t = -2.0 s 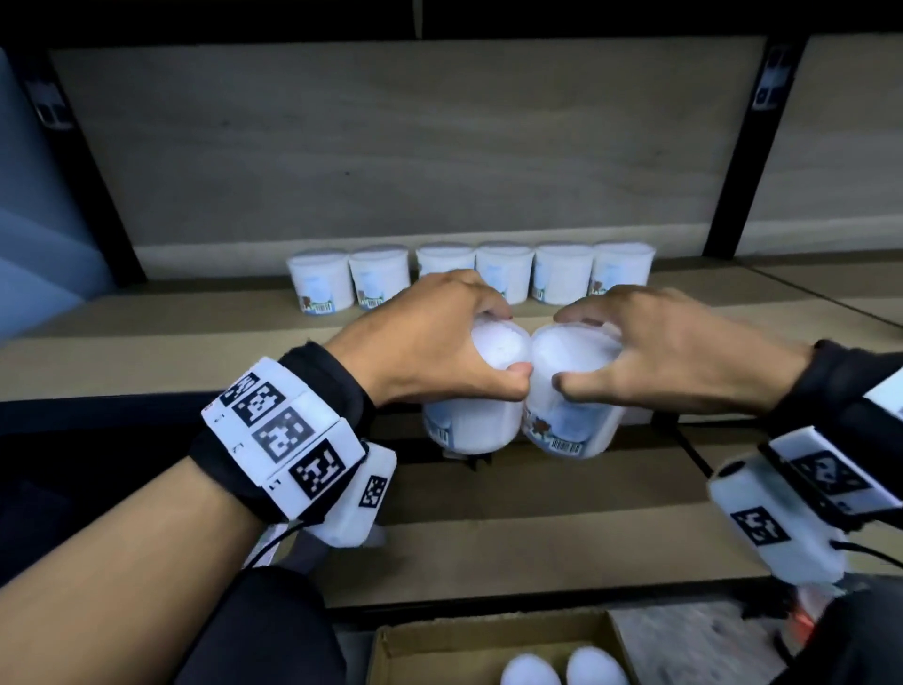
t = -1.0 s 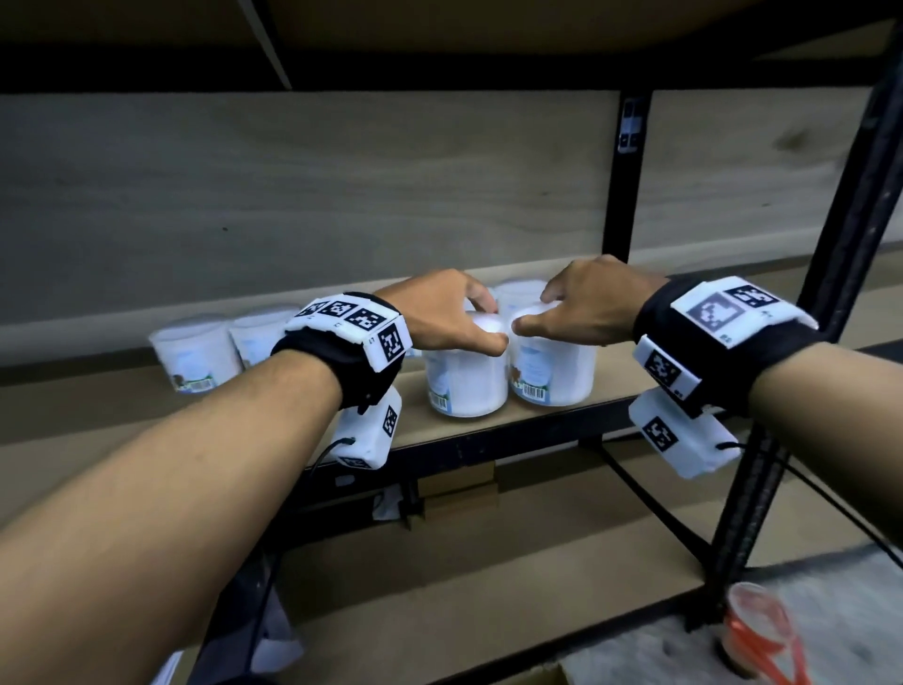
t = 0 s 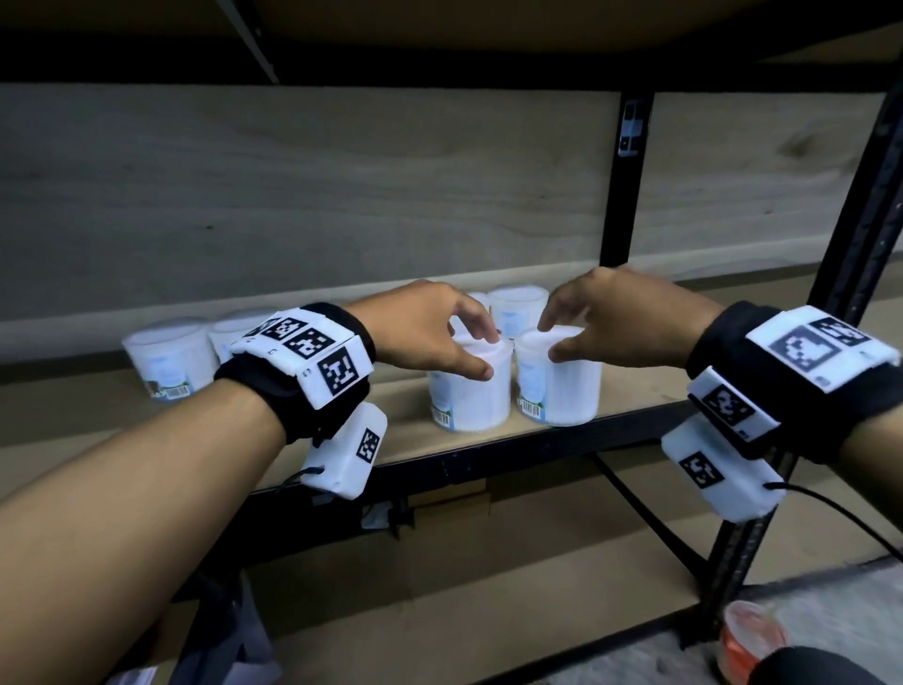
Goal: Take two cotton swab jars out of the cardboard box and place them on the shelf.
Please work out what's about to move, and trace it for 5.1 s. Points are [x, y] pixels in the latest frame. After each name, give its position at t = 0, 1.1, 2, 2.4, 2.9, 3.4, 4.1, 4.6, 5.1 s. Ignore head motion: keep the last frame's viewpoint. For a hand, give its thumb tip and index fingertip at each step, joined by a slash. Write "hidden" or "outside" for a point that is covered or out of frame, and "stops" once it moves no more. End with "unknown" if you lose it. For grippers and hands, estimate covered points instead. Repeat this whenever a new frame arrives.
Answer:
white cotton swab jar: [470, 386] [473, 375] [475, 357] [475, 356] [474, 354] [475, 344] stops
white cotton swab jar: [559, 379] [551, 367] [544, 350] [543, 349] [543, 344] [548, 334] stops
left hand: [493, 366]/[500, 338] [488, 348]/[500, 335] [488, 334]/[497, 320] [488, 333]/[497, 320] [489, 344]/[498, 320] [493, 453]/[499, 440] [485, 670]/[485, 638] outside outside
right hand: [546, 351]/[539, 328] [569, 349]/[538, 338] [563, 330]/[536, 321] [562, 330]/[536, 322] [568, 326]/[538, 315] [552, 444]/[531, 434] [543, 656]/[536, 636] outside outside

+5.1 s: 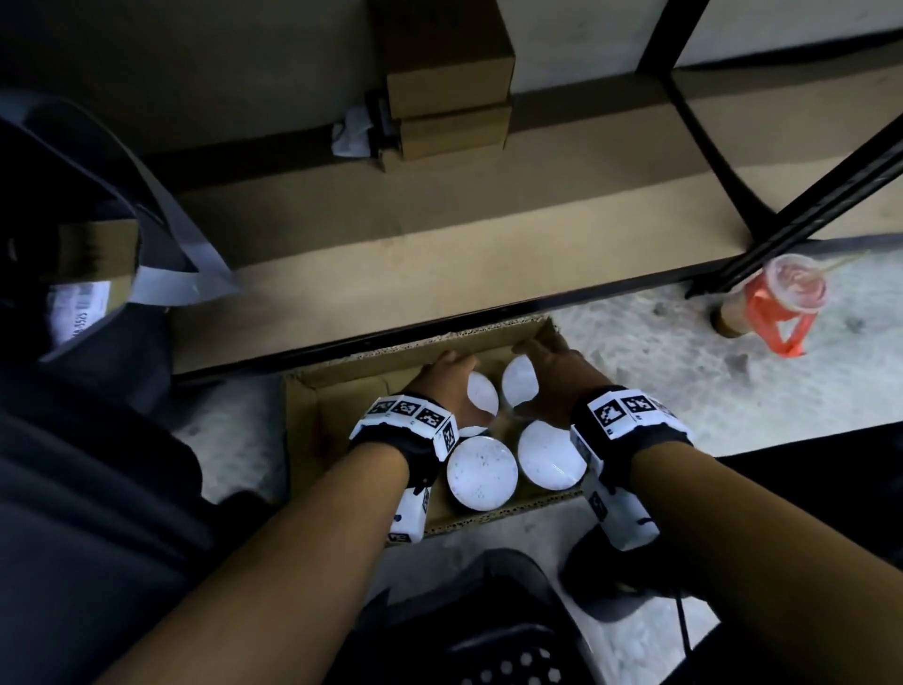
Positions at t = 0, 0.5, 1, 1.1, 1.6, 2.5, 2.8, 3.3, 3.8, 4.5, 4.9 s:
white cotton swab jar: [474, 397] [477, 394] [477, 394] [477, 394] [476, 382] [441, 309] [336, 150] hidden hidden hidden hidden
white cotton swab jar: [526, 383] [524, 384] [521, 384] [521, 385] [523, 377] [557, 297] [636, 164] hidden hidden hidden hidden
left hand: [493, 418]/[475, 359] [502, 418]/[485, 361] [500, 425]/[474, 371] [501, 424]/[473, 372] [502, 414]/[468, 351] [503, 338]/[444, 221] [477, 218]/[405, 31] unknown
right hand: [517, 411]/[516, 349] [506, 416]/[513, 351] [511, 411]/[520, 355] [515, 411]/[520, 356] [510, 404]/[519, 347] [516, 333]/[523, 206] [523, 218]/[535, 44] unknown

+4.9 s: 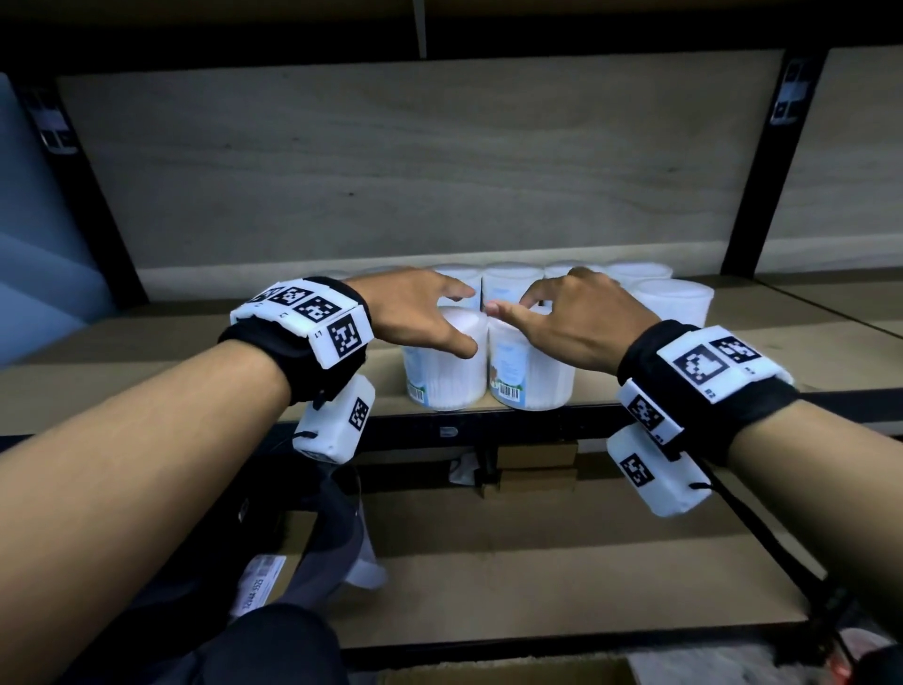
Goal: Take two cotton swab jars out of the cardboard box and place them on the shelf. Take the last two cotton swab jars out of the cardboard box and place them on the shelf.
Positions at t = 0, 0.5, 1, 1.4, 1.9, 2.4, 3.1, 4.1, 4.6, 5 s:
white cotton swab jar: [446, 363] [447, 362] [449, 360] [454, 348] [456, 338] [455, 331] [455, 326] [451, 313] stops
white cotton swab jar: [532, 364] [531, 364] [533, 359] [531, 347] [528, 336] [522, 327] stops
left hand: [474, 349]/[473, 292] [452, 354]/[474, 323] [455, 347]/[476, 318] [463, 336]/[477, 306] [465, 323]/[477, 295] [461, 314]/[474, 290] [460, 312]/[474, 285] [513, 375]/[518, 343] [546, 537]/[545, 496] [559, 663]/[554, 600]
right hand: [486, 298]/[519, 313] [539, 344]/[511, 320] [536, 343]/[510, 316] [533, 335]/[513, 308] [530, 325]/[510, 298] [526, 318]/[506, 290] [529, 312]/[502, 288] [555, 376]/[551, 345] [610, 536]/[607, 507] [620, 651]/[610, 600]

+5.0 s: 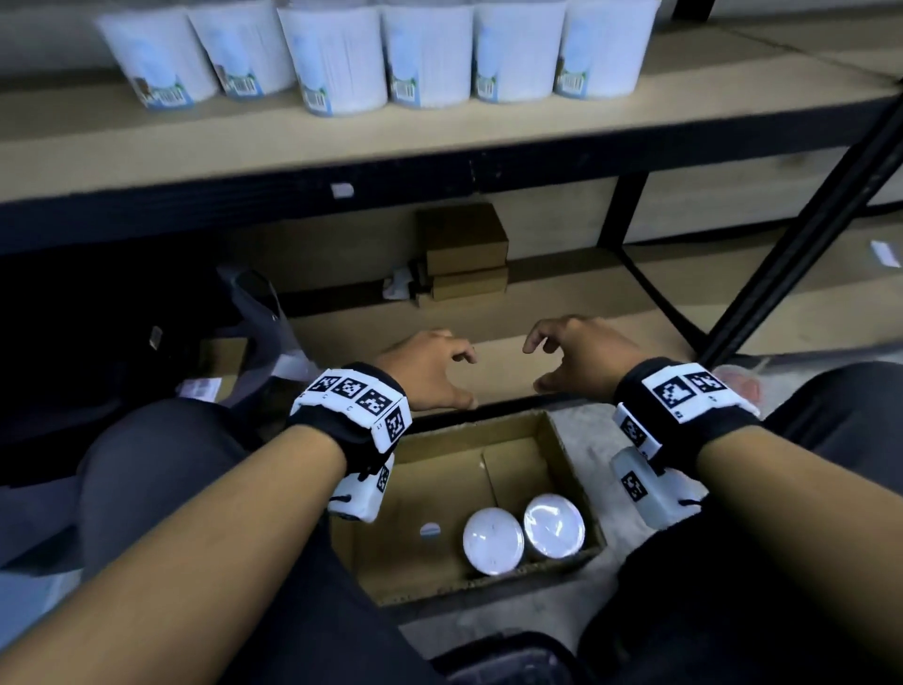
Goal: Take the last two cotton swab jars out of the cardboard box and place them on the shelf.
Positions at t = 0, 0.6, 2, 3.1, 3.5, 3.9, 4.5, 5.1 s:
white cotton swab jar: [494, 541] [494, 541] [506, 524] [460, 435] [384, 397] [271, 326] outside outside
white cotton swab jar: [555, 525] [555, 525] [539, 517] [498, 428] [436, 384] [341, 307] [161, 105] [91, 17]
left hand: [479, 403]/[477, 361] [510, 509]/[497, 460] [528, 556]/[504, 505] [478, 469]/[456, 418] [418, 421]/[394, 364] [323, 340]/[308, 276] [124, 115]/[133, 68] [68, 33]/outside
right hand: [533, 387]/[527, 352] [544, 502]/[539, 449] [533, 552]/[537, 491] [490, 466]/[496, 406] [421, 415]/[428, 350] [331, 331]/[349, 279] [134, 90]/[237, 93] outside

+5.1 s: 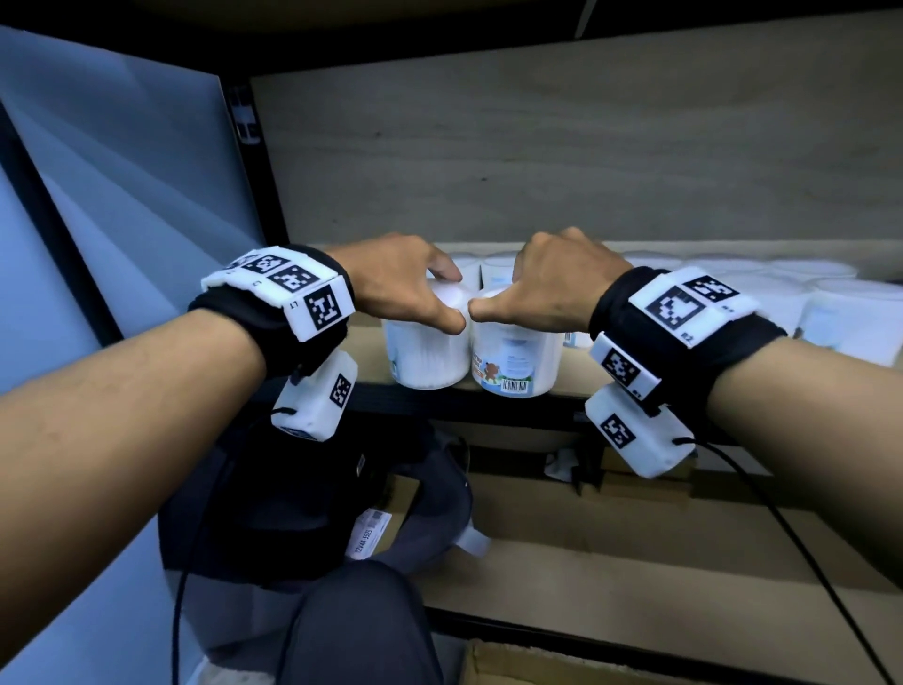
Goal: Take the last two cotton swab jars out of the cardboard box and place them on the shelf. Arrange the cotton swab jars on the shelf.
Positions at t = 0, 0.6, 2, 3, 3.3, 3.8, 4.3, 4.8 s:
white cotton swab jar: [427, 340] [426, 340] [427, 339] [441, 316] [444, 315] [443, 313] [437, 303] [431, 292]
white cotton swab jar: [515, 349] [503, 346] [502, 346] [507, 313] [507, 310] [510, 306] [532, 277] [532, 277]
left hand: [465, 325]/[462, 281] [457, 313]/[452, 292] [427, 316]/[452, 299] [443, 297]/[462, 281] [443, 293]/[463, 278] [453, 293]/[467, 278] [585, 275]/[588, 253] [704, 283]/[705, 259]
right hand: [470, 308]/[536, 296] [458, 307]/[512, 301] [497, 327]/[478, 308] [501, 301]/[484, 281] [501, 300]/[485, 280] [508, 289]/[492, 274] [613, 276]/[602, 252] [760, 272]/[750, 247]

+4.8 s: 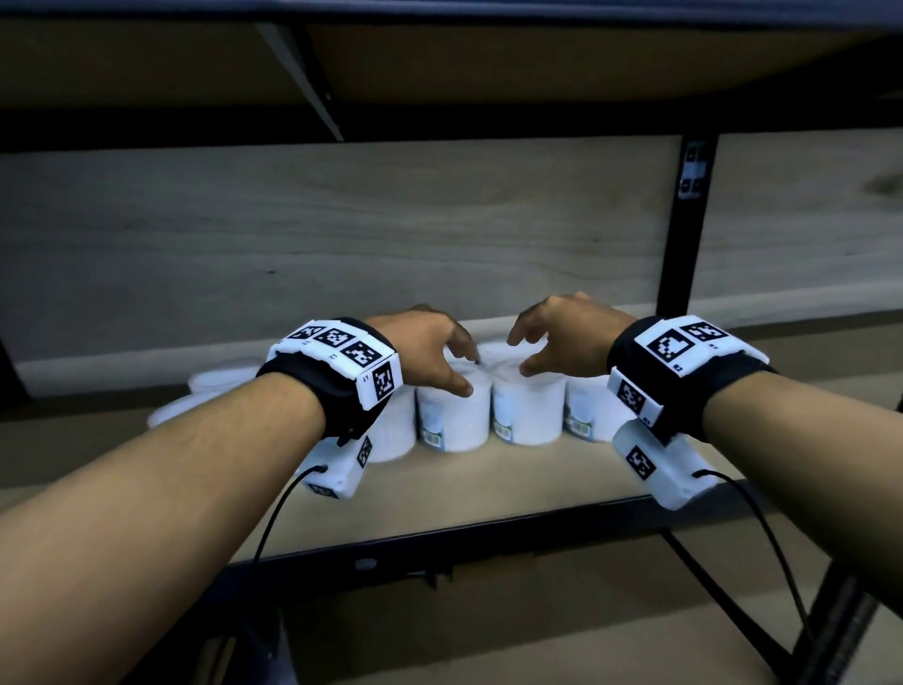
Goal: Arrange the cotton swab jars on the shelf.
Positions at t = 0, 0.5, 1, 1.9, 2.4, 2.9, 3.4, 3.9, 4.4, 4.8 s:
white cotton swab jar: [529, 405] [529, 405] [529, 405] [534, 407] [547, 420] [562, 439] [571, 451] stops
white cotton swab jar: [594, 407] [594, 407] [594, 407] [607, 403] [626, 415] [648, 431] [663, 442] stops
left hand: [472, 386]/[476, 356] [531, 391]/[536, 346] [554, 396]/[554, 352] [559, 394]/[550, 371] [574, 406]/[568, 381] [597, 426]/[582, 389] [610, 434]/[595, 391] [584, 426]/[591, 394] [593, 425]/[590, 408] [627, 436]/[561, 405]
right hand: [518, 369]/[510, 343] [570, 370]/[572, 337] [572, 374]/[580, 338] [569, 382]/[581, 369] [588, 394]/[597, 382] [607, 406]/[616, 390] [619, 415]/[627, 400] [619, 398]/[653, 363] [637, 419]/[650, 387] [682, 428]/[631, 405]

